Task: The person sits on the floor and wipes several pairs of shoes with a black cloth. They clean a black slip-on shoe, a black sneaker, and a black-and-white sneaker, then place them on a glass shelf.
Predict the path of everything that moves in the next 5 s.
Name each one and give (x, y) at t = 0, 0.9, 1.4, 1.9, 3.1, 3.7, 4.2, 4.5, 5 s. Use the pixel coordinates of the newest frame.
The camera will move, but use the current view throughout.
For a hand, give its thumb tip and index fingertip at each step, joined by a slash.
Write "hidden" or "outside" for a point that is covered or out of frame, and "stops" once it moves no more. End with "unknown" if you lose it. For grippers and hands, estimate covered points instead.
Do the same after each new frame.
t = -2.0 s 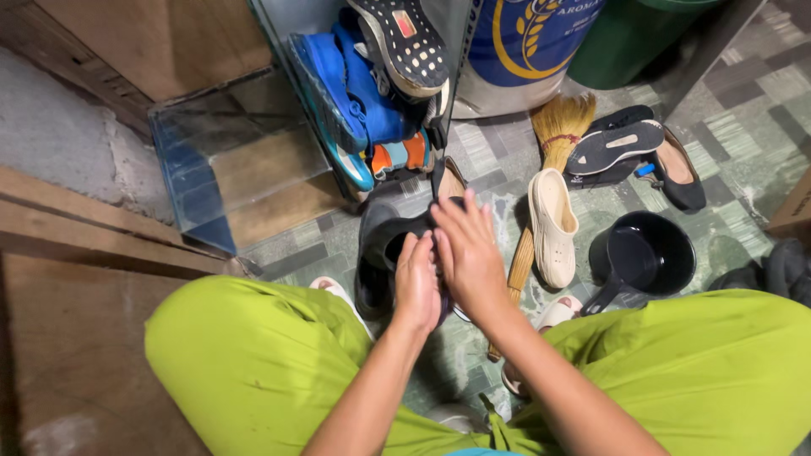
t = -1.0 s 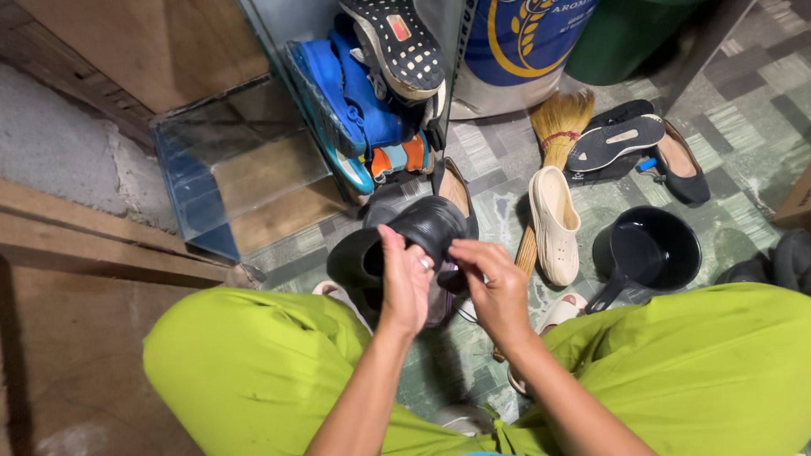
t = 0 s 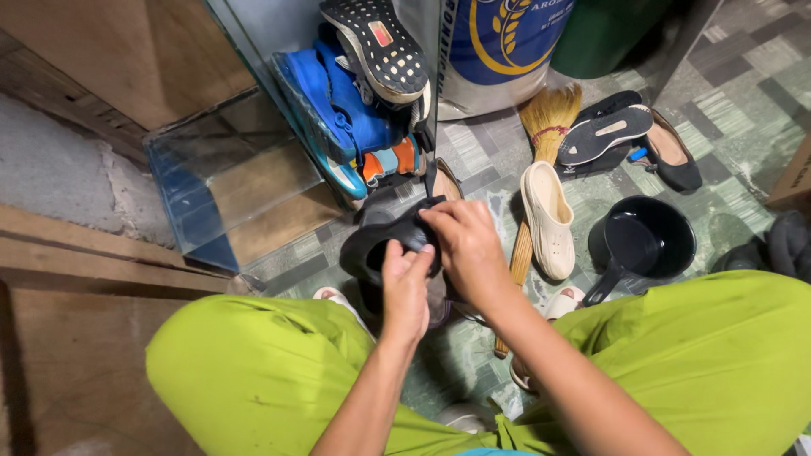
shiny black slip-on shoe: (395, 243) (428, 273) (424, 268) (421, 266) (416, 277) (406, 265) (405, 219) (394, 215) (344, 117)
black cloth: (433, 206) (441, 235) (445, 246) (449, 247) (425, 249) (435, 300) (467, 308) (466, 313) (464, 316)
left hand: (426, 249)/(419, 242) (432, 260)/(430, 251) (416, 260)/(412, 257) (403, 243)/(409, 242) (405, 252)/(405, 253) (378, 247)/(391, 245) (432, 289)/(413, 260) (424, 278)/(406, 251) (377, 168)/(361, 147)
right hand: (442, 235)/(430, 215) (429, 242)/(421, 231) (449, 260)/(443, 252) (448, 252)/(449, 245) (433, 264)/(430, 257) (441, 293)/(439, 289) (469, 301)/(466, 296) (460, 298)/(457, 290) (452, 299)/(449, 292)

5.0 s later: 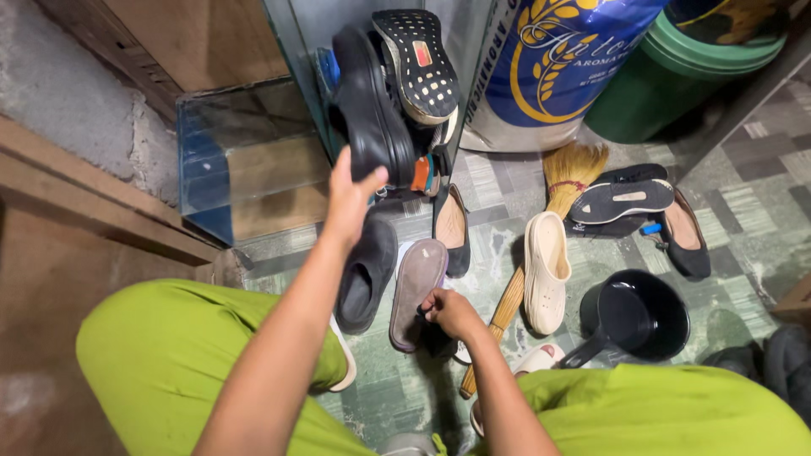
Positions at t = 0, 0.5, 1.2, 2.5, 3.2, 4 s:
shiny black slip-on shoe: (370, 114) (368, 65) (367, 71) (369, 60) stops
dusty black slip-on shoe: (366, 272) (366, 272) (366, 272) (372, 259) (492, 262) (535, 256)
black cloth: (436, 337) (433, 335) (435, 334) (459, 298) (530, 303) (538, 315)
left hand: (384, 171)/(375, 147) (378, 105)/(372, 80) (373, 112)/(341, 94) (367, 296)/(367, 295) (450, 275)/(454, 264) (482, 278)/(488, 271)
right hand: (429, 317)/(428, 309) (427, 317)/(426, 309) (427, 315)/(424, 308) (479, 273)/(480, 264) (575, 282)/(589, 281) (603, 298)/(618, 314)

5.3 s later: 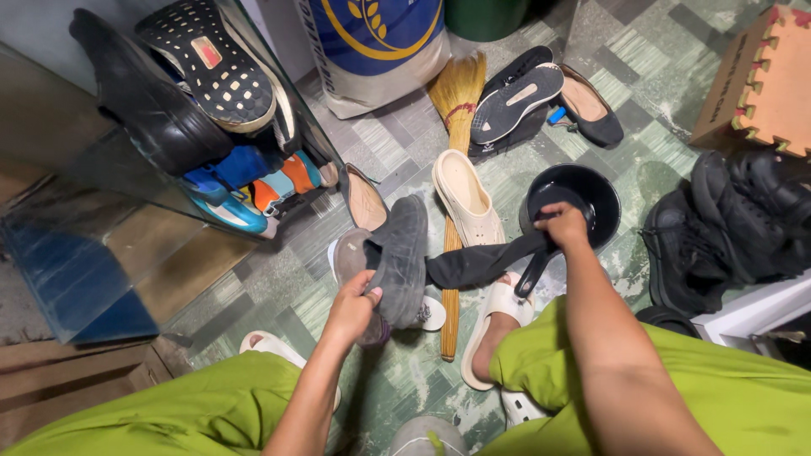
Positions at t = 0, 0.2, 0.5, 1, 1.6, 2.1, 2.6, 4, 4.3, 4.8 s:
dusty black slip-on shoe: (399, 260) (398, 264) (397, 265) (391, 265) (365, 300) (334, 318) (321, 323) (309, 348) stops
black cloth: (487, 261) (488, 259) (483, 262) (482, 256) (484, 259) (429, 272) (370, 294) (341, 312) stops
left hand: (381, 290)/(387, 277) (379, 293)/(386, 281) (380, 293)/(386, 282) (374, 291)/(381, 281) (344, 311)/(348, 297) (304, 306)/(303, 302) (295, 300)/(286, 316) (285, 304)/(286, 320) stops
right hand: (536, 225)/(545, 213) (554, 222)/(549, 216) (536, 229)/(545, 230) (549, 223)/(549, 219) (548, 222)/(549, 206) (429, 241)/(424, 237) (341, 317)/(320, 302) (345, 318)/(336, 305) (343, 339)/(324, 328) (322, 346)/(309, 331)

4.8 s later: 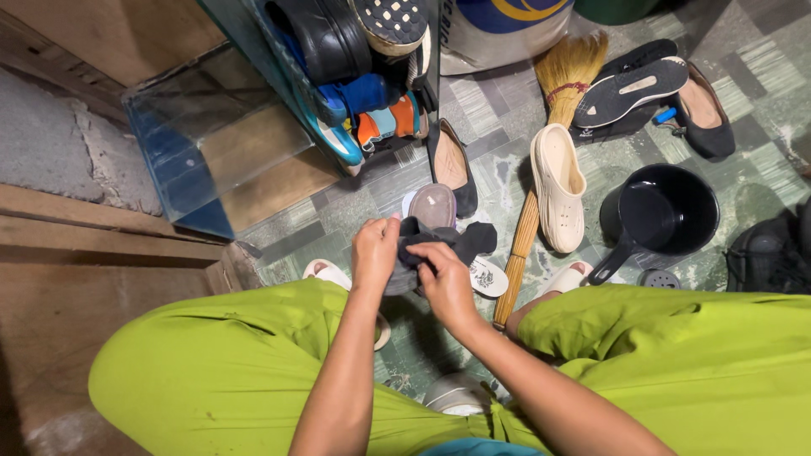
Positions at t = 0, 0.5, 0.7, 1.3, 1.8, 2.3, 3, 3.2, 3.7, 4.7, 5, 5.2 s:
dusty black slip-on shoe: (408, 263) (408, 265) (410, 263) (410, 261) (410, 256) (409, 255) (414, 258) (403, 261) (400, 261) (401, 263) (407, 267) (383, 269)
black cloth: (451, 241) (447, 243) (440, 243) (445, 243) (453, 240) (445, 247) (451, 253) (454, 246) (456, 247) (452, 242) (446, 247) (466, 249)
left hand: (398, 215)/(392, 233) (395, 214)/(389, 234) (395, 214)/(389, 233) (390, 213)/(385, 231) (381, 212)/(382, 233) (372, 213)/(376, 233) (389, 215)/(385, 234) (382, 212)/(387, 229) (373, 209)/(386, 230) (384, 217)/(384, 236) (403, 224)/(395, 236) (420, 235)/(409, 243)
right hand: (426, 265)/(418, 249) (427, 271)/(423, 256) (430, 247)/(424, 233) (443, 263)/(434, 252) (451, 259)/(439, 245) (452, 255)/(443, 244) (464, 239)/(463, 230) (410, 264)/(405, 251) (411, 256)/(400, 243) (433, 260)/(418, 240) (432, 265)/(417, 251) (428, 276)/(410, 257)

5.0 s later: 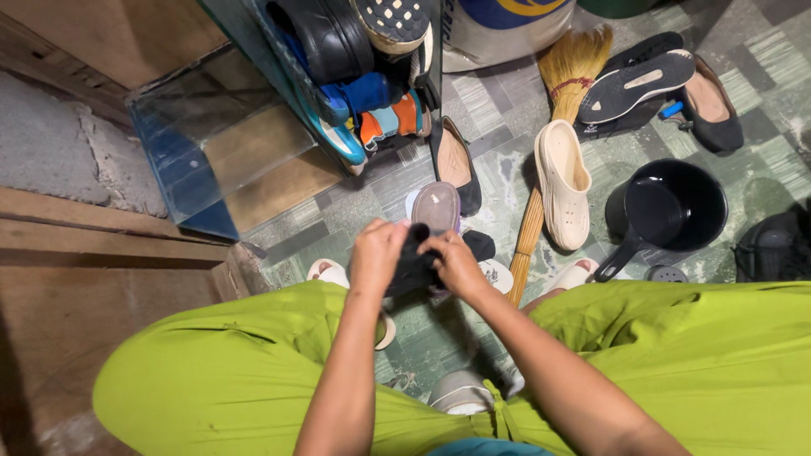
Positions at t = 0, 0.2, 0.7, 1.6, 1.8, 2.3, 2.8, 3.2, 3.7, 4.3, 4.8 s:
dusty black slip-on shoe: (411, 266) (387, 269) (417, 245) (426, 200) (444, 211) (413, 182) (438, 200) (397, 176) (430, 183) (414, 178) (412, 186)
black cloth: (450, 246) (470, 247) (474, 247) (437, 194) (475, 121) (466, 152) (491, 137) (444, 173) (463, 205) (410, 156) (421, 138)
left hand: (405, 223)/(398, 235) (423, 233)/(412, 242) (411, 223)/(420, 225) (390, 166)/(434, 153) (427, 193)/(457, 180) (421, 193)/(430, 170) (445, 228)/(447, 190) (377, 170)/(403, 147) (411, 170)/(451, 156) (348, 150)/(427, 129) (375, 164)/(441, 143)
right hand: (436, 263)/(420, 250) (432, 275)/(413, 256) (435, 265)/(414, 253) (455, 212)/(438, 189) (496, 134)/(489, 104) (467, 167)/(468, 139) (490, 99)/(490, 74) (445, 190)/(446, 171) (461, 122)/(450, 96) (419, 160)/(412, 141) (431, 150)/(431, 132)

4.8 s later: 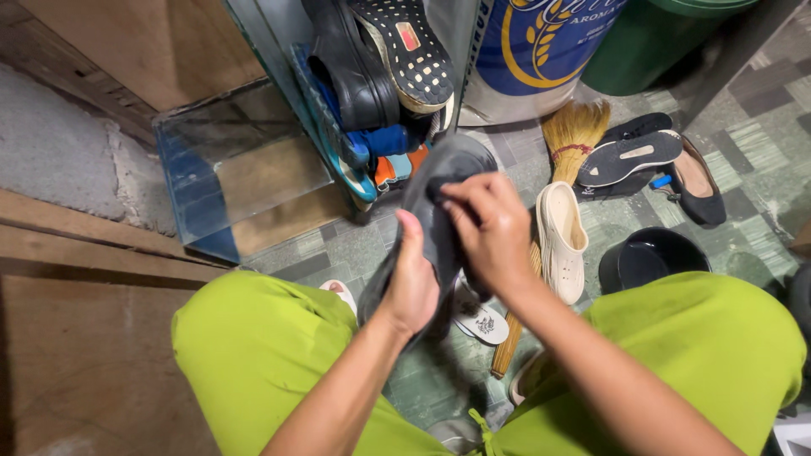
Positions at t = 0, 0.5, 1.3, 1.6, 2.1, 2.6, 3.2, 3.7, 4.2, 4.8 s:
dusty black slip-on shoe: (428, 234) (425, 235) (417, 238) (416, 236) (402, 231) (409, 204) (387, 228) (382, 230) (386, 244) (386, 250)
black cloth: (441, 193) (447, 181) (480, 211) (474, 199) (452, 217) (408, 277) (416, 239) (402, 249) (471, 225) (439, 248)
left hand: (397, 212)/(457, 197) (404, 219)/(453, 200) (416, 217)/(427, 212) (416, 223)/(425, 209) (443, 248)/(453, 229) (318, 201)/(418, 176) (449, 269)/(450, 260) (448, 272)/(453, 269) (459, 284)/(446, 294) (451, 283)/(449, 288)
right hand: (449, 204)/(451, 189) (445, 208)/(448, 192) (481, 173)/(485, 159) (477, 186)/(477, 170) (458, 201)/(450, 181) (416, 262)/(410, 246) (437, 245)/(421, 229) (434, 261)/(412, 251) (495, 192)/(475, 169) (458, 230)/(430, 215)

